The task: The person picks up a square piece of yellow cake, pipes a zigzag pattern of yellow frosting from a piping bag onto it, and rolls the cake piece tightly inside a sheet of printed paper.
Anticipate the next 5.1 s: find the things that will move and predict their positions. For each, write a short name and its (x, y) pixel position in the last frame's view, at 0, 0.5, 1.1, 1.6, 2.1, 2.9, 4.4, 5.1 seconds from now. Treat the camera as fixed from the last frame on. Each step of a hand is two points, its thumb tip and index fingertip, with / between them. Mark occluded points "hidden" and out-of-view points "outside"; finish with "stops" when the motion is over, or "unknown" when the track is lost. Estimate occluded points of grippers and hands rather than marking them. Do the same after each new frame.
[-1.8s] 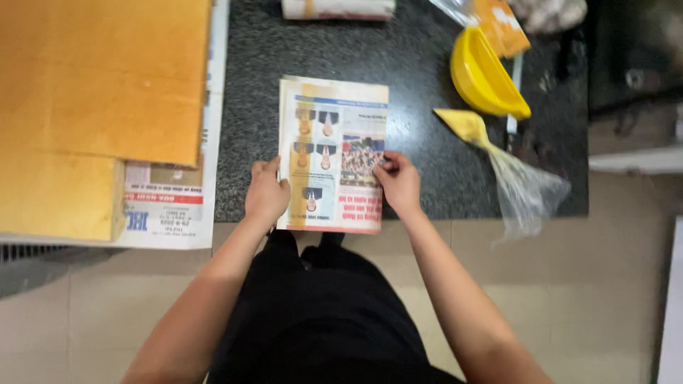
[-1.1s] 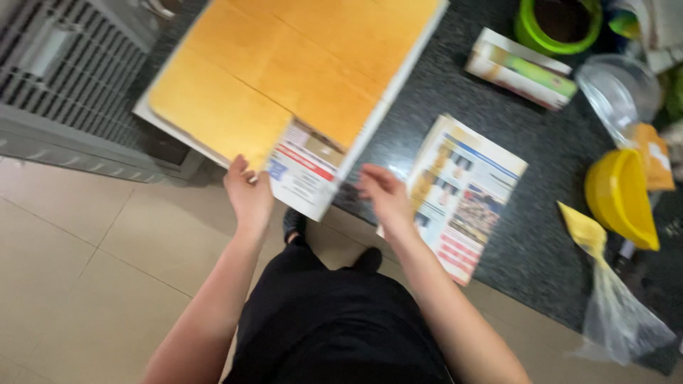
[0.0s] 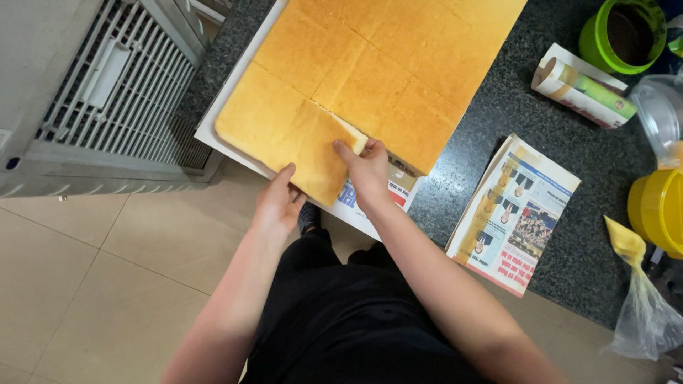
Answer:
square piece of yellow cake: (320, 153) (367, 167) (528, 241) (542, 240) (535, 253) stops
piping bag of yellow frosting: (637, 269) (637, 269) (637, 269) (637, 269) (637, 269) (675, 308) (582, 334) (612, 366)
left hand: (292, 164)/(297, 162) (328, 186)/(328, 174) (480, 227)/(463, 210) (501, 222)/(487, 207) (480, 227)/(478, 200) (612, 276)/(620, 243) (616, 383)/(600, 369) (536, 297)/(553, 261)
right hand: (338, 140)/(352, 139) (396, 163)/(403, 157) (540, 254)/(533, 250) (533, 250)/(529, 250) (566, 269)/(559, 268) (656, 294)/(632, 278) (562, 295)/(564, 253) (623, 340)/(591, 311)

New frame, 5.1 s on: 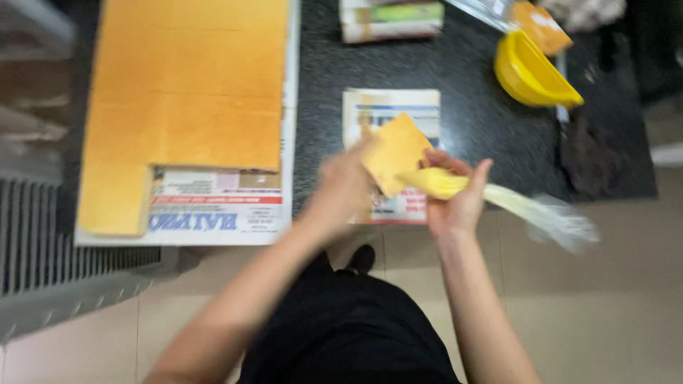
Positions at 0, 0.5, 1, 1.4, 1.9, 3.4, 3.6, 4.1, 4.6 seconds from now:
piping bag of yellow frosting: (482, 191) (506, 180) (455, 132) (438, 129) (451, 135) (416, 156) (407, 153) (466, 162) (446, 166)
left hand: (375, 180)/(374, 142) (329, 136)/(349, 119) (339, 126)/(344, 107) stops
right hand: (490, 161)/(448, 157) (527, 165)/(489, 177) (478, 122)/(444, 141) (456, 122)/(426, 143) (473, 129)/(442, 144) (433, 155)/(401, 175) (422, 154)/(393, 176) (492, 163)/(458, 176) (469, 169)/(432, 185)

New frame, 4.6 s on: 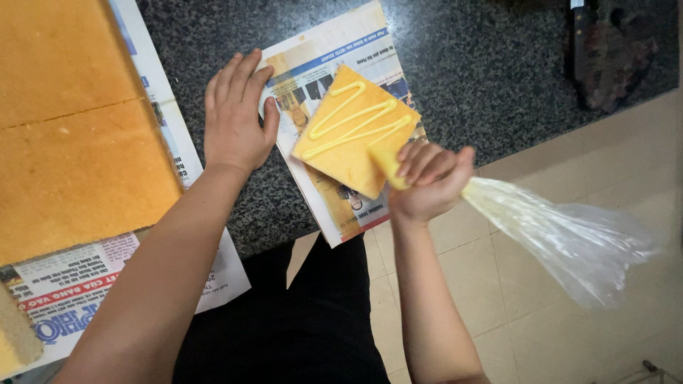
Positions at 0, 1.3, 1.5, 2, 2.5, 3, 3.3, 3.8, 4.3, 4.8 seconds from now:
piping bag of yellow frosting: (454, 183) (470, 204) (502, 202) (539, 77) (565, 48) stops
left hand: (269, 100)/(268, 69) (268, 95)/(267, 63) (269, 92)/(266, 60) (242, 101)/(240, 74) (282, 29)/(223, 16) (317, 36)/(228, 27) (290, 38)/(224, 30) (281, 32)/(220, 16) (284, 35)/(220, 14) (266, 48)/(231, 24)
right hand: (475, 156)/(426, 184) (487, 176)/(447, 200) (516, 173)/(483, 187) (511, 68)/(504, 71) outside outside outside outside outside outside

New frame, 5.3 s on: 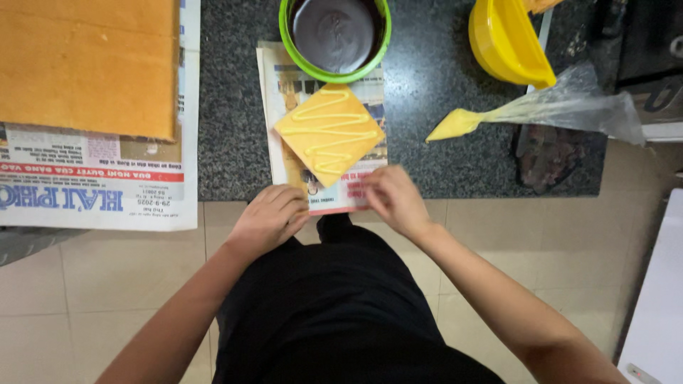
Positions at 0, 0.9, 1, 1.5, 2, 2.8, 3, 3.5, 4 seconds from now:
small sheet of printed newspaper: (331, 190) (332, 191) (333, 192) (338, 185) (342, 174) (339, 161) (336, 159) (339, 165) (339, 167)
left hand: (304, 220)/(303, 207) (314, 206)/(312, 198) (315, 207)/(314, 195) (324, 193)/(324, 182) (323, 175)/(327, 168) (323, 159)/(320, 160) (320, 157)/(319, 157) (329, 168)/(322, 165) (325, 172)/(326, 158)
right hand: (367, 191)/(371, 185) (352, 204)/(353, 196) (352, 201)/(354, 193) (352, 187)/(354, 182) (358, 174)/(359, 170) (354, 160)/(358, 158) (352, 157)/(356, 156) (342, 174)/(346, 162) (338, 175)/(342, 154)

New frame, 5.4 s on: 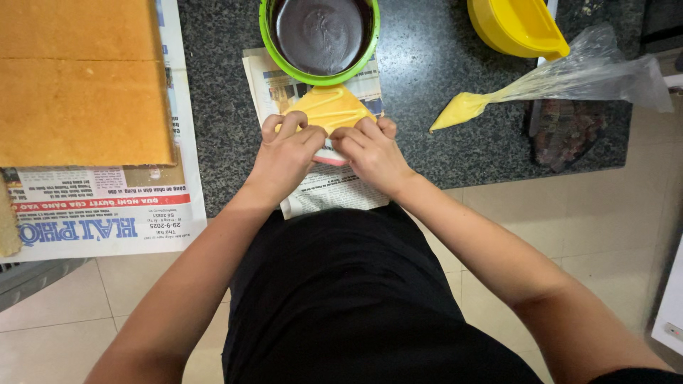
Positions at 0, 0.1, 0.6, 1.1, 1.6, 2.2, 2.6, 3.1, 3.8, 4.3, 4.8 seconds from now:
green bowl of chocolate: (319, 32) (319, 32) (319, 32) (319, 32) (319, 32) (322, 23) outside outside stops
small sheet of printed newspaper: (329, 155) (330, 155) (329, 134) (330, 125) (315, 114) (317, 108) (329, 107) (325, 106) (326, 107) (330, 111) (326, 115)
left hand: (315, 153)/(320, 144) (316, 155)/(319, 143) (321, 130)/(318, 110) (319, 107)/(320, 100) (331, 147)/(339, 120) (329, 148)/(335, 115) (330, 146)/(337, 116) (329, 142)/(334, 110) (341, 141)/(330, 91) (336, 139)/(331, 77) (330, 131)/(329, 82)
right hand: (348, 149)/(339, 145) (346, 150)/(340, 147) (339, 126)/(337, 118) (338, 110)/(337, 102) (340, 107)/(334, 98) (368, 53)/(378, 61) (363, 14)/(367, 28) (333, 83)/(346, 77) (357, 57)/(367, 37) (345, 131)/(339, 90) (340, 129)/(337, 86)

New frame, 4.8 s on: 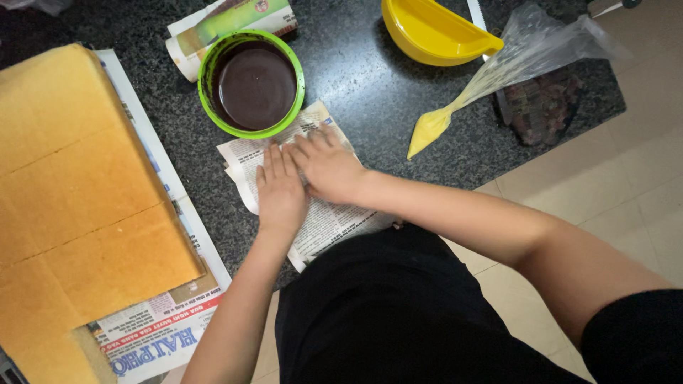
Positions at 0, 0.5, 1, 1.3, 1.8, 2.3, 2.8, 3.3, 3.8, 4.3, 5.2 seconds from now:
small sheet of printed newspaper: (292, 166) (293, 159) (293, 156) (292, 154) (290, 156) (295, 165) (295, 166) (295, 167) (293, 164) (295, 161) (296, 189)
left hand: (302, 178)/(284, 139) (296, 176)/(282, 140) (297, 175)/(282, 141) (295, 177)/(283, 141) (297, 175)/(283, 141) (300, 188)/(282, 141) (300, 191)/(280, 148) (306, 193)/(278, 147) (306, 190)/(285, 151) (309, 191)/(277, 144) (315, 203)/(299, 185)
right hand: (309, 174)/(292, 139) (309, 119)/(325, 117) (316, 111)/(334, 115) (322, 111)/(331, 98) (307, 154)/(294, 139) (306, 164)/(288, 139) (309, 166)/(292, 148) (310, 166)/(287, 142) (319, 189)/(305, 155) (350, 160)/(349, 146) (343, 201)/(339, 194)

